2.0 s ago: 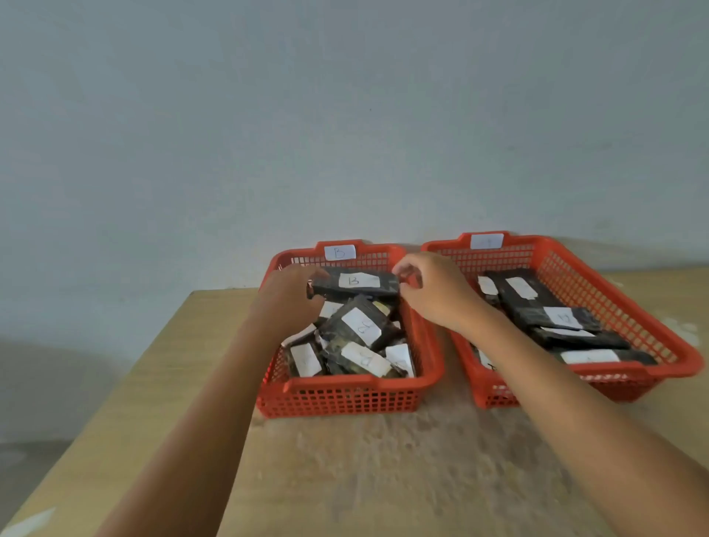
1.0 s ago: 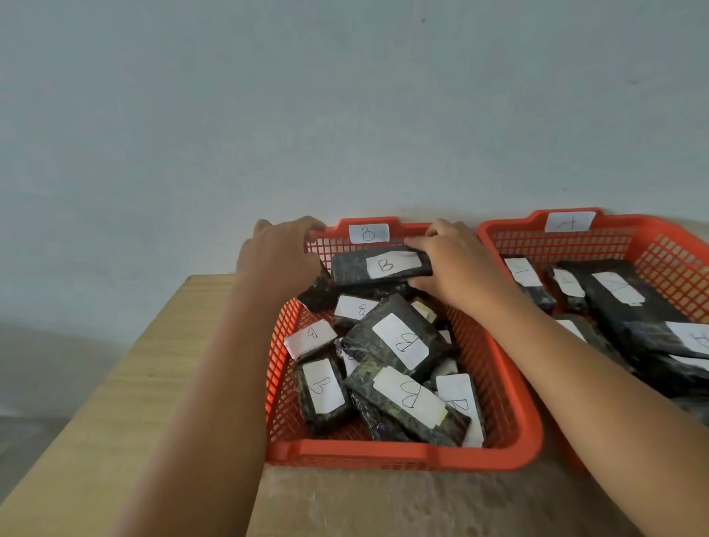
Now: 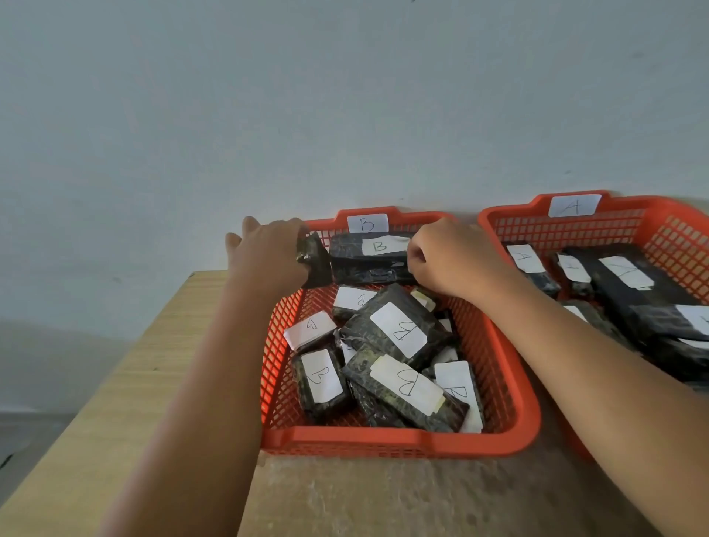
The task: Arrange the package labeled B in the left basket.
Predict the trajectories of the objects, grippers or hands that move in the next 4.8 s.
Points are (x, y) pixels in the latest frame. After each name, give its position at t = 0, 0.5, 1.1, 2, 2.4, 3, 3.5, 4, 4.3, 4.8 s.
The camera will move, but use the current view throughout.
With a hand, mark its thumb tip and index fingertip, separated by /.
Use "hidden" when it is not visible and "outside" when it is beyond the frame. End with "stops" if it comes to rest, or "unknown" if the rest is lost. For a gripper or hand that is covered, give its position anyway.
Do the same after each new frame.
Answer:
long black package labeled B: (373, 246) (373, 248) (396, 251) stops
small dark wrapped package: (314, 258) (316, 274) (320, 270) (325, 272) stops
wide black package labeled B: (395, 329) (395, 329) (395, 329) (397, 272) (345, 221) (335, 244) (370, 263) (402, 297) (419, 294) (409, 313)
package with yellow-edged B label: (422, 300) (422, 300) hidden hidden (403, 299) (423, 302) (413, 343) (422, 355) stops
left hand: (299, 262)/(304, 228) (324, 291)/(316, 257) (323, 291)/(315, 238) (387, 249)/(379, 251) (337, 202)/(324, 177) (314, 198)/(331, 199) (359, 227)/(362, 231) (400, 272)/(383, 273) (408, 281)/(404, 261) (398, 303)/(373, 301)
right hand: (419, 254)/(414, 267) (411, 258)/(411, 274) (395, 253)/(415, 287) (386, 221)/(397, 231) (400, 311)/(393, 283) (394, 317)/(421, 315) (383, 315)/(392, 339) (457, 265)/(421, 264) (418, 255)/(435, 269) (405, 296)/(404, 270)

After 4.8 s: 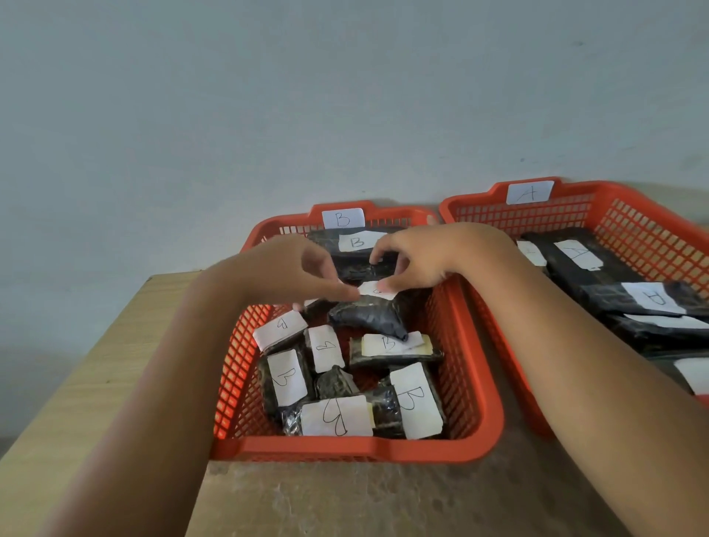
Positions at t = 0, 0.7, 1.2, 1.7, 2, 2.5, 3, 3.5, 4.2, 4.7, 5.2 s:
wide black package labeled B: (373, 306) (382, 294) (375, 297) (368, 297) stops
small black package labeled B: hidden hidden (310, 293) (316, 288) (325, 292) stops
small package with pinkish B label: (280, 331) (280, 331) (280, 331) (280, 331) (280, 331) (280, 331) (286, 304) (287, 307) (288, 300) stops
left hand: (359, 296)/(335, 295) (356, 302)/(349, 304) (311, 265)/(305, 263) (335, 279)/(314, 261) (354, 278)/(310, 268) (281, 314)/(284, 297) (312, 301)/(269, 295) (285, 322)/(284, 288) (305, 292)/(318, 279) (285, 307)/(290, 283) (302, 305)/(311, 297)
right hand: (368, 289)/(369, 263) (400, 303)/(369, 267) (388, 319)/(367, 266) (380, 312)/(368, 273) (380, 310)/(368, 274) (371, 313)/(367, 274) (373, 314)/(368, 275) (373, 315)/(368, 276) (371, 313)/(365, 277) (370, 313)/(346, 272) (355, 310)/(322, 284)

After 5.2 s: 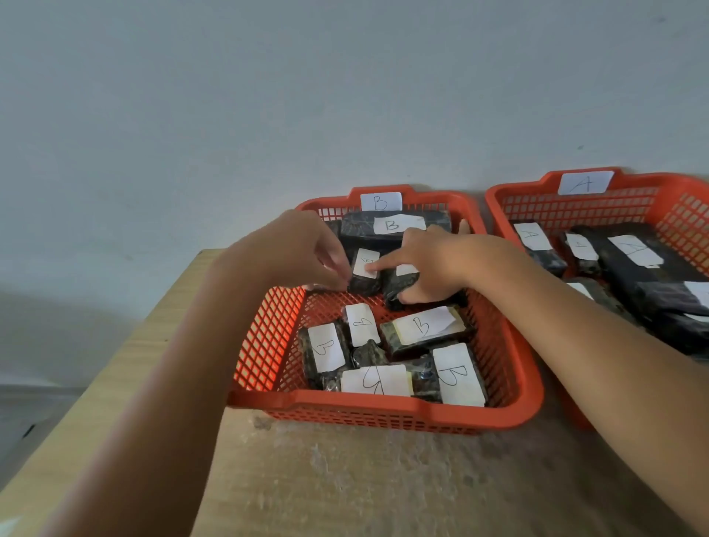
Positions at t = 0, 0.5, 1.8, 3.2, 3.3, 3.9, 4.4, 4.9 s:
small narrow package labeled B: (361, 324) (335, 305) (329, 298) hidden hidden (331, 301) stops
medium dark package labeled B: (326, 350) (326, 350) (326, 350) (326, 350) (326, 350) (326, 350) (326, 350) (306, 352)
package with yellow-edged B label: (424, 328) (424, 328) (424, 311) (423, 310) (425, 310) (423, 311) (424, 311) (406, 312)
small olive package labeled B: (369, 355) (369, 355) (369, 355) (371, 339) (368, 328) (362, 306) (369, 309) (369, 309)
left hand: (344, 283)/(353, 275) (338, 310)/(349, 288) (328, 283)/(337, 277) (368, 318)/(382, 306) (361, 301)/(377, 285) (371, 324)/(368, 291) (313, 340)/(339, 315) (320, 337)/(307, 308)
right hand: (394, 292)/(362, 265) (394, 291)/(384, 272) (415, 338)/(405, 305) (416, 331)/(407, 297) (415, 333)/(408, 298) (417, 334)/(421, 306) (390, 324)/(410, 309) (388, 331)/(363, 297)

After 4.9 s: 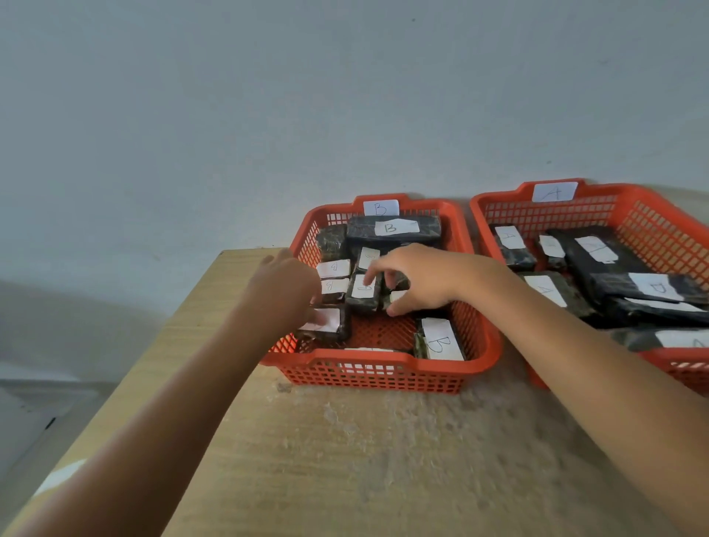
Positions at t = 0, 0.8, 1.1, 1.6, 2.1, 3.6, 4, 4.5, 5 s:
medium dark package labeled B: (322, 322) (336, 324) (344, 326) hidden hidden hidden hidden (345, 326) (345, 326)
package with yellow-edged B label: (401, 298) hidden hidden (424, 312) hidden (455, 386) stops
olive package with large B label: (440, 342) (440, 342) (440, 342) (440, 342) hidden (445, 345) (416, 314) (399, 310) (418, 277)
left hand: (330, 319)/(319, 297) (349, 341)/(339, 307) (348, 337)/(363, 324) (341, 324)/(357, 314) (330, 309)/(345, 278) (357, 359)/(368, 344) (351, 354)/(362, 343) (310, 343)/(332, 344) (323, 342)/(339, 334)
right hand: (386, 312)/(366, 286) (392, 335)/(358, 307) (393, 338)/(358, 310) (431, 307)/(410, 300) (394, 323)/(362, 301) (462, 351)/(421, 335) (416, 323)/(419, 294) (402, 293)/(422, 289) (435, 263)/(443, 269)

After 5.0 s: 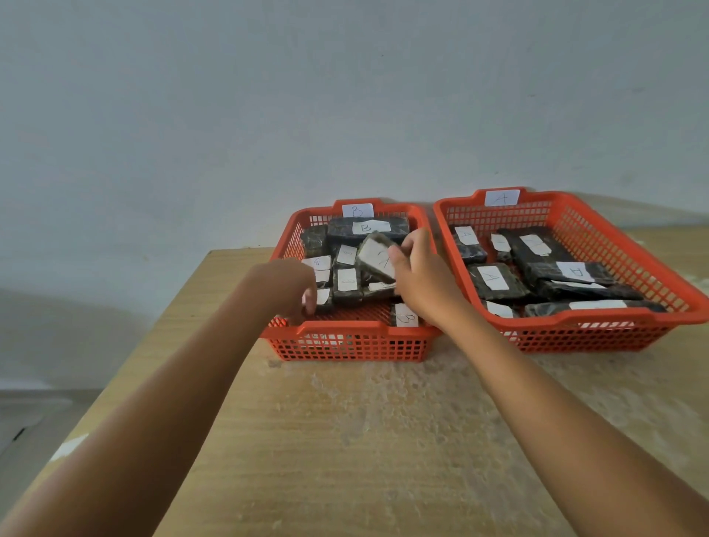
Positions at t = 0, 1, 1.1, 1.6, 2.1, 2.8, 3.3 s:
olive package with large B label: (380, 257) (412, 236) (409, 236) (380, 287) (381, 310) stops
left hand: (301, 314)/(315, 309) (391, 311)/(381, 302) (391, 317)/(387, 310) (335, 278)/(338, 280) (334, 283)/(339, 280) (325, 273)/(335, 270) (322, 275)/(340, 269)
right hand: (392, 244)/(400, 249) (429, 233)/(416, 241) (427, 233)/(415, 240) (383, 270)/(386, 270) (364, 308)/(373, 285) (396, 287)/(385, 273) (369, 298)/(374, 297)

